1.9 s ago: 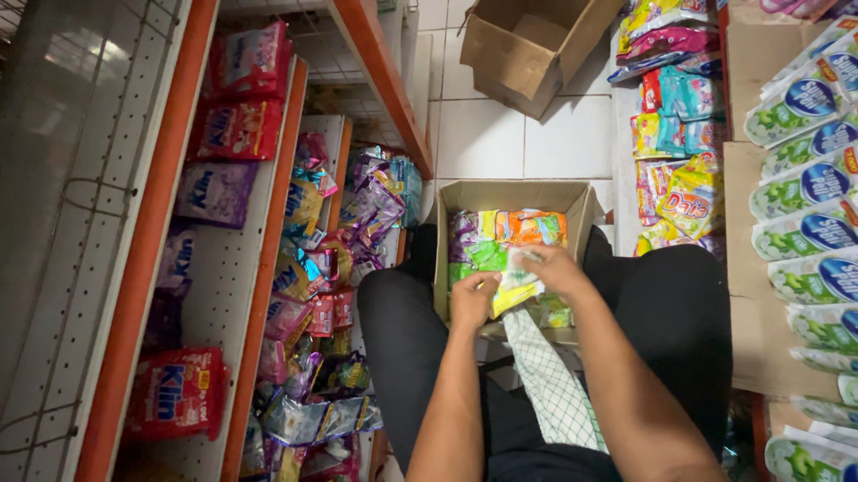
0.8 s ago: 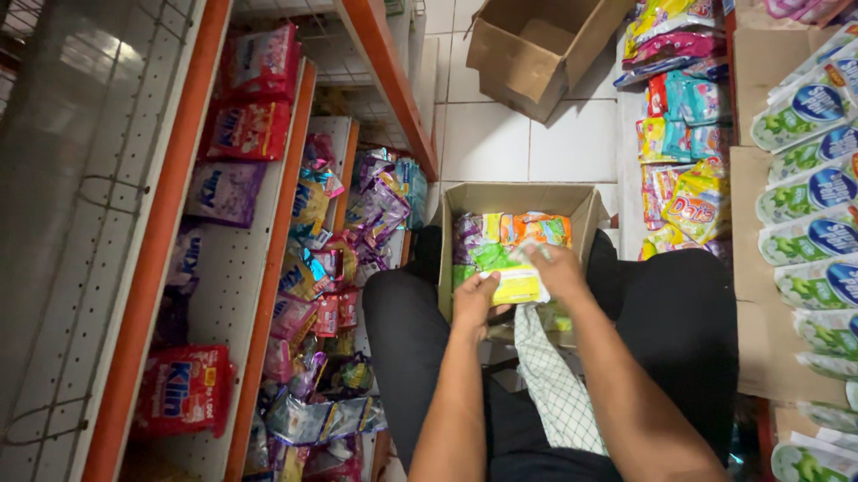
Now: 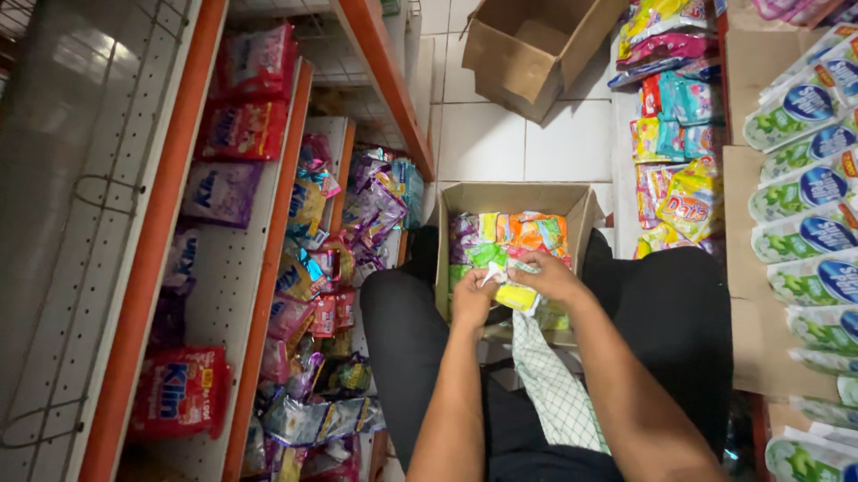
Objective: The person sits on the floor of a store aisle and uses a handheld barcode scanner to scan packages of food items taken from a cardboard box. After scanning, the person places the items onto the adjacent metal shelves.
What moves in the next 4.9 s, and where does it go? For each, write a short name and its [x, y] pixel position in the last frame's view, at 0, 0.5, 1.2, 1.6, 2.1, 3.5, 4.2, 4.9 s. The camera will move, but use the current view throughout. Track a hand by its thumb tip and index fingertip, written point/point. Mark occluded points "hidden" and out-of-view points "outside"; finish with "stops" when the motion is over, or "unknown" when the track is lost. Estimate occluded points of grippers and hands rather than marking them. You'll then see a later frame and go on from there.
yellow soap packet: [515, 293] [511, 295] [518, 295] [511, 291] [506, 286] [503, 278] [504, 287] [502, 286]
left hand: [498, 281]/[496, 278] [498, 279]/[500, 281] [501, 277]/[505, 283] [492, 276]/[497, 274] [484, 272]/[490, 272] [499, 284]/[494, 261] [497, 271]/[502, 261] [496, 270]/[501, 264]
right hand: [511, 275]/[520, 264] [504, 279]/[506, 276] [513, 259]/[514, 263] [509, 278]/[514, 279] [512, 274]/[516, 274] [522, 253]/[520, 255] [513, 270]/[513, 268] [513, 266]/[513, 267]

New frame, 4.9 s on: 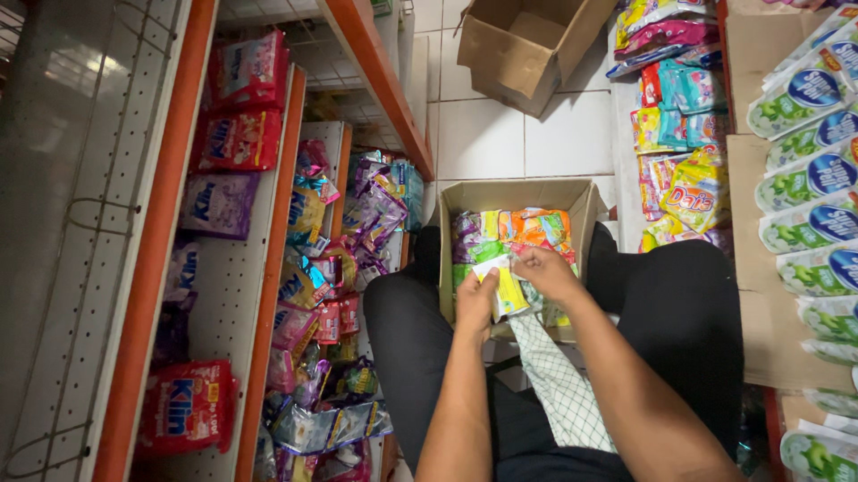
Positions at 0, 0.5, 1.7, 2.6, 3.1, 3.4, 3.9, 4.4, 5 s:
yellow soap packet: [503, 287] [512, 293] [504, 285] [510, 285] [495, 277] [491, 278] [489, 278] [490, 266] [486, 263]
white checkered cloth: [554, 375] [557, 380] [554, 375] [556, 374] [552, 369] [551, 368] [548, 371] [548, 363] [545, 348]
left hand: [496, 271]/[501, 264] [505, 277]/[510, 274] [489, 271]/[495, 268] [516, 285]/[511, 276] [495, 275]/[492, 270] [490, 277]/[487, 272] [495, 280]/[488, 271] [499, 272]/[490, 256] [489, 262]/[478, 249]
right hand: [512, 265]/[513, 266] [513, 265]/[511, 262] [532, 245]/[515, 266] [509, 254]/[516, 268] [503, 265]/[501, 271] [498, 270]/[500, 278] [498, 269]/[505, 274] [512, 263]/[519, 267] [527, 244]/[528, 248]

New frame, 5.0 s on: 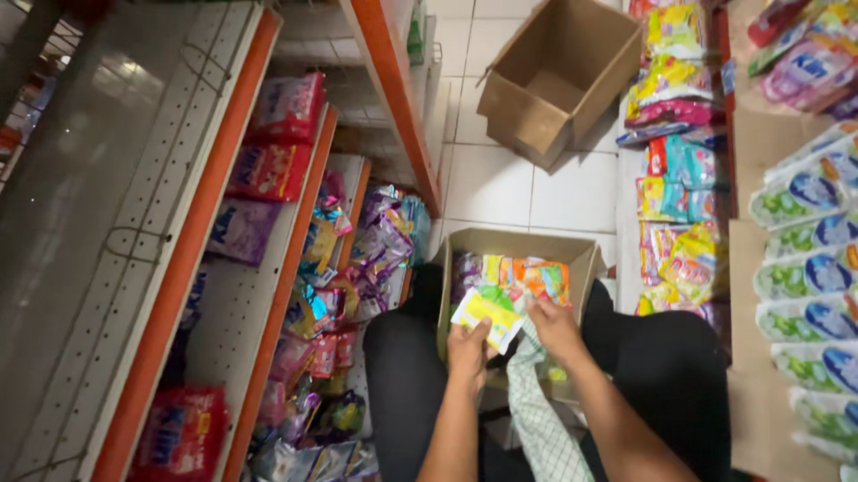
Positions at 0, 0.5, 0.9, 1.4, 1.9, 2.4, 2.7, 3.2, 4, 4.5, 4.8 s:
yellow soap packet: [487, 319] [484, 314] [479, 313] [479, 316] [481, 310] [470, 319] [472, 320] [487, 329] [493, 333] [462, 326] [473, 330]
white checkered cloth: [536, 412] [533, 413] [533, 409] [527, 406] [529, 407] [537, 448] [531, 451] [530, 432] [544, 439] [543, 457] [537, 455]
left hand: [490, 319]/[479, 304] [489, 320]/[480, 308] [483, 316]/[478, 306] [475, 313]/[470, 303] [471, 318]/[474, 310] [443, 312]/[474, 304] [450, 317]/[487, 307] [442, 324]/[483, 305] [471, 329]/[482, 317] [465, 340]/[474, 319] [459, 327]/[472, 320]
right hand: [528, 303]/[527, 307] [511, 308]/[520, 318] [511, 309]/[514, 322] [503, 307]/[511, 318] [504, 299]/[509, 287] [479, 359]/[477, 344] [470, 356]/[472, 317] [475, 349]/[492, 314] [517, 322]/[518, 317] [467, 355]/[473, 319] [469, 352]/[489, 311]

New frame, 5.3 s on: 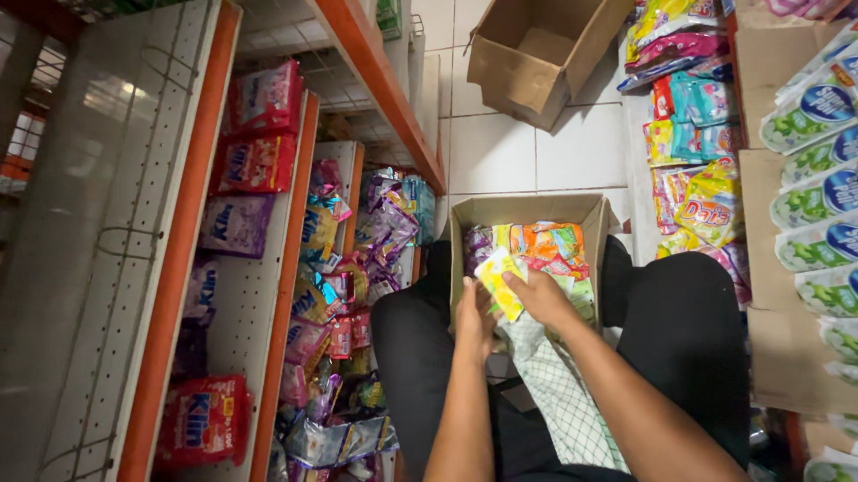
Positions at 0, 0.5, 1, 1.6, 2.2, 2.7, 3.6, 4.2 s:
yellow soap packet: [501, 283] [478, 294] [485, 284] [465, 285] [456, 287] [458, 289] [487, 305] [500, 304]
white checkered cloth: [556, 388] [561, 376] [561, 407] [558, 405] [559, 412] [569, 417] stops
black handheld barcode scanner: hidden hidden hidden hidden hidden [524, 308] [524, 308] [514, 289]
left hand: [468, 280]/[488, 279] [450, 287]/[468, 279] [477, 288]/[497, 281] [433, 292]/[458, 273] [429, 295]/[459, 279] [452, 288]/[450, 277] [485, 297]/[484, 295] [497, 296]/[500, 299]
right hand: [507, 278]/[504, 284] [522, 272]/[521, 278] [486, 300]/[492, 266] [488, 301]/[498, 301] [471, 315]/[481, 276] [485, 318]/[489, 301] [519, 317]/[526, 313] [513, 299]/[525, 284]

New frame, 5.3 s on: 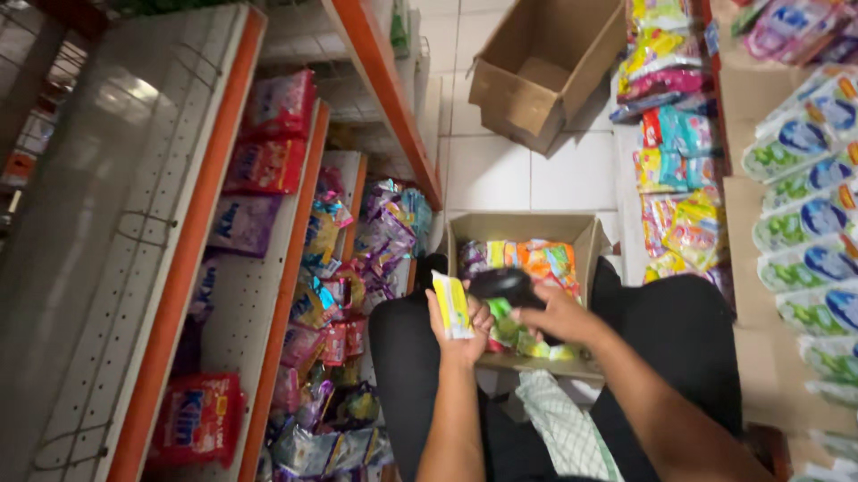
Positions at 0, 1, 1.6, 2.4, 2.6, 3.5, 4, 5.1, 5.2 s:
yellow soap packet: [452, 307] [473, 301] [472, 301] [471, 301] [471, 302] [463, 301] [480, 300] [489, 298] [488, 296]
black handheld barcode scanner: [507, 288] [519, 283] [522, 288] [518, 287] [518, 286] [553, 352] [541, 354] hidden hidden
left hand: [424, 289]/[467, 282] [450, 290]/[479, 277] [448, 288]/[477, 274] [447, 289]/[477, 275] [449, 290]/[477, 280] [449, 293]/[468, 287] [464, 289]/[467, 281] [467, 296]/[472, 292] [470, 297]/[476, 294]
right hand: [514, 317]/[516, 311] [530, 311]/[528, 294] [534, 318]/[529, 300] [528, 319]/[521, 293] [531, 314]/[522, 292] [571, 359]/[567, 356] [529, 330]/[538, 332] [499, 286]/[498, 298] [498, 283]/[497, 296]

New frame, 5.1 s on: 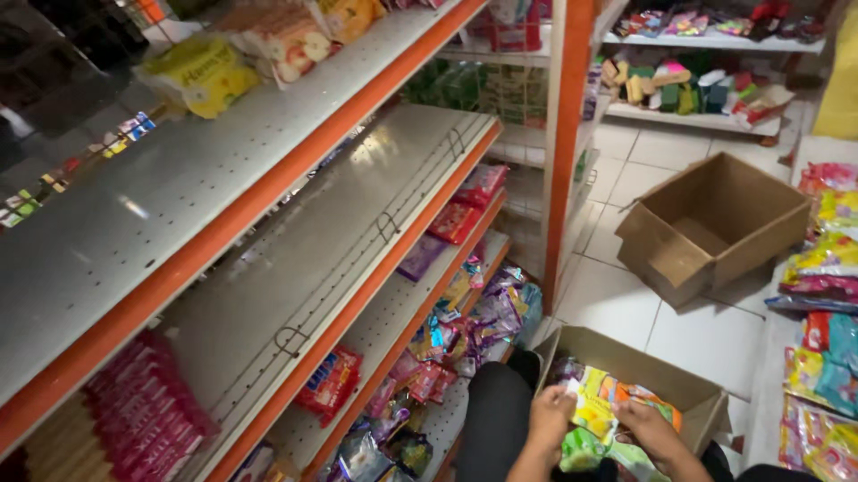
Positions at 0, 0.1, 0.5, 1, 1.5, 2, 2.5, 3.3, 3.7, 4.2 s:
yellow soap packet: [595, 404] [596, 402] [599, 415] [599, 417] [351, 180] [226, 14] [236, 15] outside [285, 5] hidden
left hand: [573, 394]/[577, 393] [575, 396]/[581, 397] [577, 399]/[588, 404] [574, 402]/[569, 410] [346, 221]/[344, 199] [220, 33]/[201, 26] [241, 50]/[207, 25] [244, 38]/outside [321, 109]/[312, 93] outside
right hand: [608, 398]/[603, 411] [608, 395]/[603, 408] [617, 387]/[605, 394] [626, 381]/[611, 390] [396, 122]/[392, 140] [223, 51]/[237, 55] [232, 62]/[242, 71] [219, 51]/[225, 56] [520, 207]/[506, 220] [676, 431]/[668, 428]

